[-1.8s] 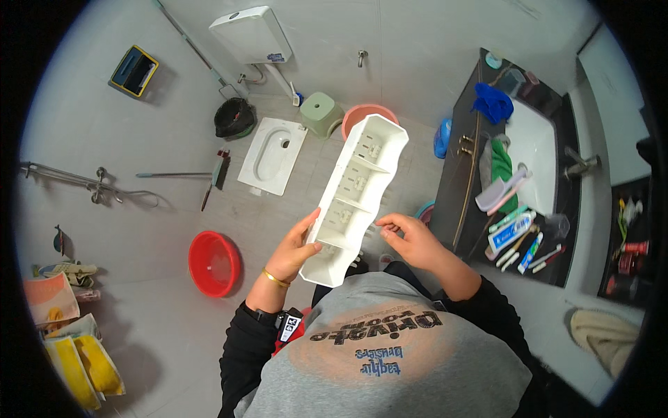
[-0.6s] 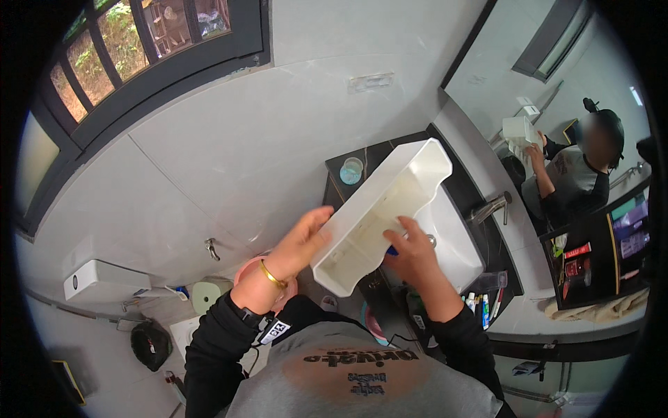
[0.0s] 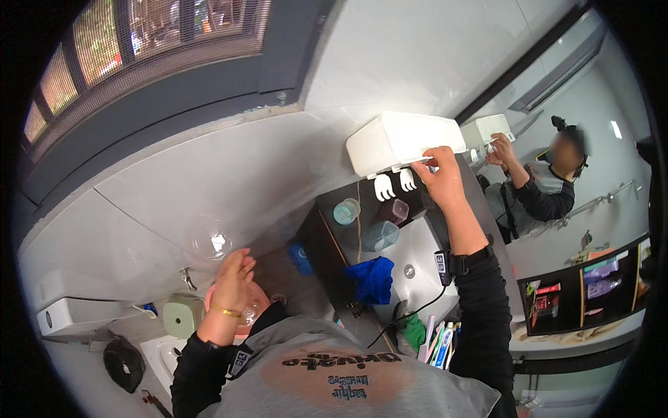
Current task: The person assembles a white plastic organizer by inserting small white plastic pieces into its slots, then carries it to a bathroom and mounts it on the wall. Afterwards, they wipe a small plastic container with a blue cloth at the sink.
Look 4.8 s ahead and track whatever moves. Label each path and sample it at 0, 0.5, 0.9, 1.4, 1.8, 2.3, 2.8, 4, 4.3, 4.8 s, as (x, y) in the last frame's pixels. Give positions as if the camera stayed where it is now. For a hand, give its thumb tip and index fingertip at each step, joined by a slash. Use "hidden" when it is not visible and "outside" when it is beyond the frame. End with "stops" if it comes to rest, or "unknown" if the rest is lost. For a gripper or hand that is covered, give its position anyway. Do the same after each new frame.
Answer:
white plastic organizer: (404, 143) (395, 151) (402, 137) (388, 152) (394, 147) (387, 155) (389, 152) (387, 150) (390, 151) (397, 148)
left hand: (238, 256)/(245, 253) (216, 258)/(220, 259) (218, 248)/(222, 249) (218, 250)/(222, 250) (225, 256)/(228, 256) (229, 250)/(233, 250) (252, 229)/(255, 224) (345, 176)/(349, 167) (350, 180)/(358, 166) (364, 255)/(377, 233)
right hand: (414, 168)/(426, 157) (402, 173)/(416, 163) (417, 161)/(431, 149) (399, 173)/(413, 161) (407, 170)/(421, 159) (392, 179)/(409, 169) (386, 175)/(404, 155) (431, 145)/(435, 141) (448, 136)/(446, 142) (427, 313)/(424, 313)

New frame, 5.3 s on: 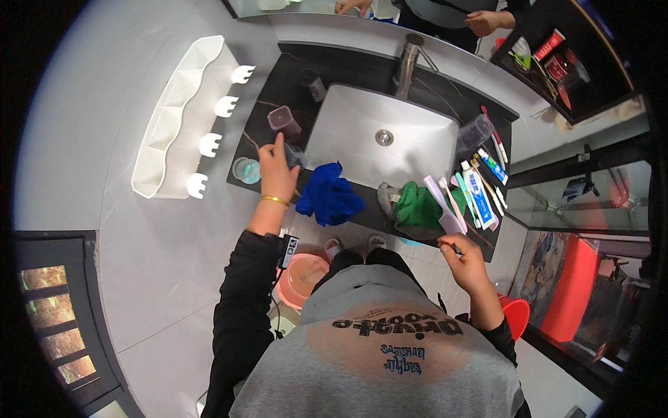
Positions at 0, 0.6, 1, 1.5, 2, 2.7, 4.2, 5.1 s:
translucent blue-grey plastic cup: (292, 157) (395, 188) (443, 212) (441, 208) (439, 186) (462, 221) (490, 215) (490, 207)
left hand: (296, 170)/(281, 134) (373, 212)/(365, 179) (422, 228)/(429, 188) (432, 194)/(431, 169) (432, 171)/(424, 149) (463, 236)/(459, 179) (474, 191)/(483, 179) (470, 184)/(478, 174)
right hand: (443, 247)/(443, 241) (453, 230)/(449, 223) (456, 212)/(438, 203) (440, 231)/(428, 196) (462, 217)/(455, 207) (470, 240)/(446, 201) (481, 222)/(477, 196) (488, 222)/(487, 213)

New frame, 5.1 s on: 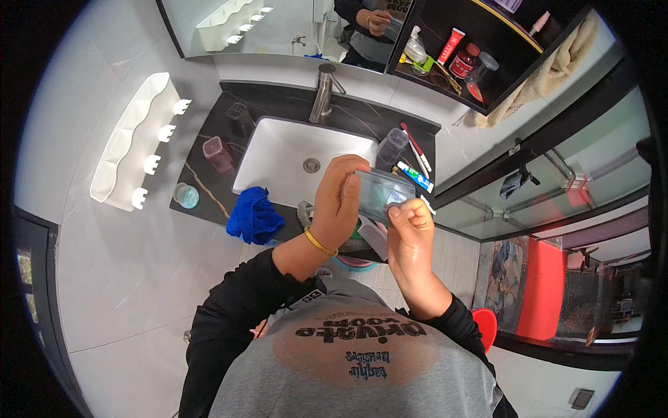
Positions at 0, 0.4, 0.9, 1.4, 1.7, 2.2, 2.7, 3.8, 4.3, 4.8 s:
translucent blue-grey plastic cup: (384, 195) (373, 200) (378, 220) (387, 207) (377, 194) (355, 196) (245, 205) (287, 172) (317, 150) (323, 144)
blue cloth: (254, 215) (254, 215) (254, 215) (254, 215) (254, 215) (254, 215) (254, 215) (300, 155) (320, 117) (320, 99)
left hand: (357, 176)/(366, 166) (355, 186)/(357, 165) (365, 221)/(373, 180) (373, 196)/(375, 172) (357, 182)/(348, 160) (329, 204)/(313, 177) (267, 223)/(244, 190) (281, 161)/(300, 160) (312, 169)/(302, 140) (323, 158)/(307, 134)
right hand: (390, 213)/(388, 205) (372, 228)/(358, 203) (398, 232)/(376, 202) (394, 205)/(388, 219) (401, 199)/(389, 202) (367, 203)/(366, 195) (319, 195)/(316, 193) (312, 182)/(313, 185) (355, 99)/(351, 104) (357, 96)/(353, 95)

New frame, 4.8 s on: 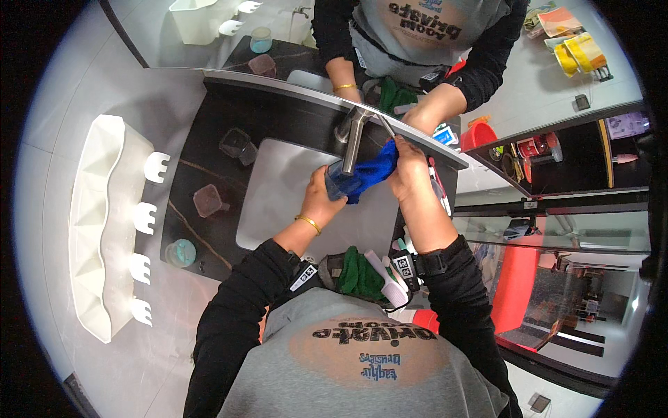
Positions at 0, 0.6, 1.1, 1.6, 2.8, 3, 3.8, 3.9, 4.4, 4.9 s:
translucent blue-grey plastic cup: (342, 180) (334, 181) (334, 182) (336, 182) (331, 215) (327, 216) (324, 208) (328, 213) (320, 208) (327, 214)
blue cloth: (374, 170) (366, 190) (359, 184) (368, 173) (297, 252) (297, 252) (297, 252) (297, 252) (278, 260) (285, 258)
left hand: (342, 197)/(323, 164) (333, 199)/(323, 166) (338, 199)/(328, 166) (336, 201)/(326, 167) (326, 235)/(324, 206) (332, 227)/(331, 194) (298, 183)/(308, 187) (294, 182)/(303, 185) (302, 183)/(307, 186) (309, 183)/(312, 186)
right hand: (398, 136)/(392, 131) (384, 171)/(383, 165) (382, 145)/(384, 153) (397, 128)/(401, 135) (313, 227)/(313, 220) (317, 220)/(312, 215) (338, 237)/(314, 219) (333, 240)/(314, 215) (336, 223)/(322, 204) (346, 227)/(328, 209)

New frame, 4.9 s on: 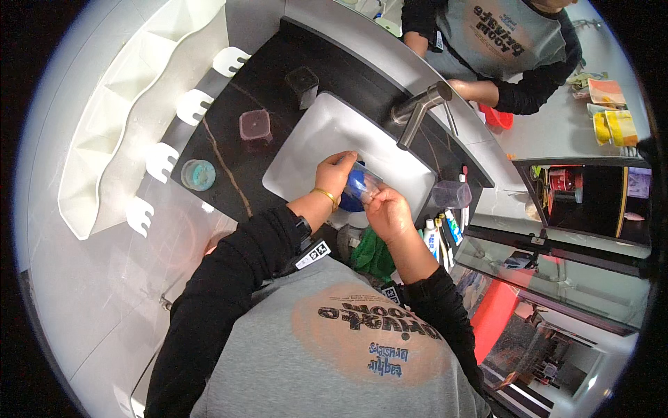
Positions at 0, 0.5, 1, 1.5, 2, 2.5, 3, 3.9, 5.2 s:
translucent blue-grey plastic cup: (363, 183) (368, 185) (367, 178) (371, 168) (373, 165) (379, 174) (383, 181) (392, 176) (390, 166)
blue cloth: (353, 191) (354, 194) (369, 173) (377, 183) (376, 184) (383, 186) (386, 192) (392, 186) (400, 184)
left hand: (355, 148)/(354, 153) (357, 146)/(354, 151) (354, 153)/(354, 154) (367, 148)/(366, 142) (372, 146)/(370, 139) (365, 144)/(368, 146) (366, 147)/(378, 156) (373, 140)/(386, 150) (380, 134)/(372, 130)
right hand: (381, 199)/(367, 178) (366, 190)/(359, 176) (385, 179)/(366, 164) (398, 188)/(386, 182) (417, 171)/(379, 173) (395, 179)/(380, 176) (404, 189)/(383, 160) (417, 171)/(382, 161) (423, 161)/(399, 168)

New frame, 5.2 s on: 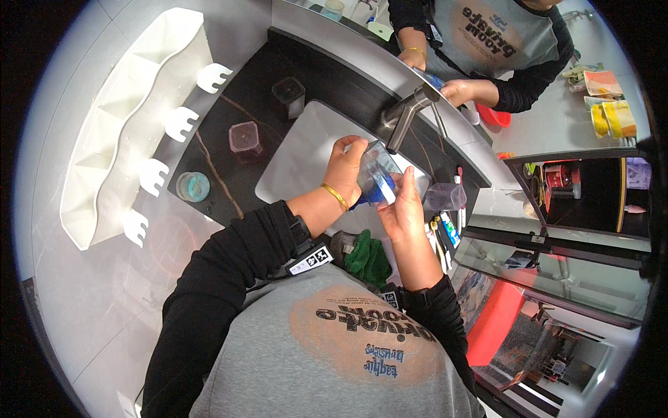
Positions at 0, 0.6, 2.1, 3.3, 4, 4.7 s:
translucent blue-grey plastic cup: (379, 172) (377, 171) (373, 177) (362, 170) (358, 172) (360, 175)
blue cloth: (374, 193) (375, 193) (362, 201) (356, 185) (350, 190) (349, 183)
left hand: (367, 141)/(361, 137) (359, 137)/(358, 138) (376, 160)/(377, 153) (356, 171)/(344, 159) (346, 185)/(343, 158) (353, 193)/(355, 157)
right hand: (413, 165)/(388, 173) (406, 164)/(386, 174) (381, 189)/(385, 180) (371, 175)/(369, 168) (367, 179)/(364, 171) (363, 181)/(359, 173)

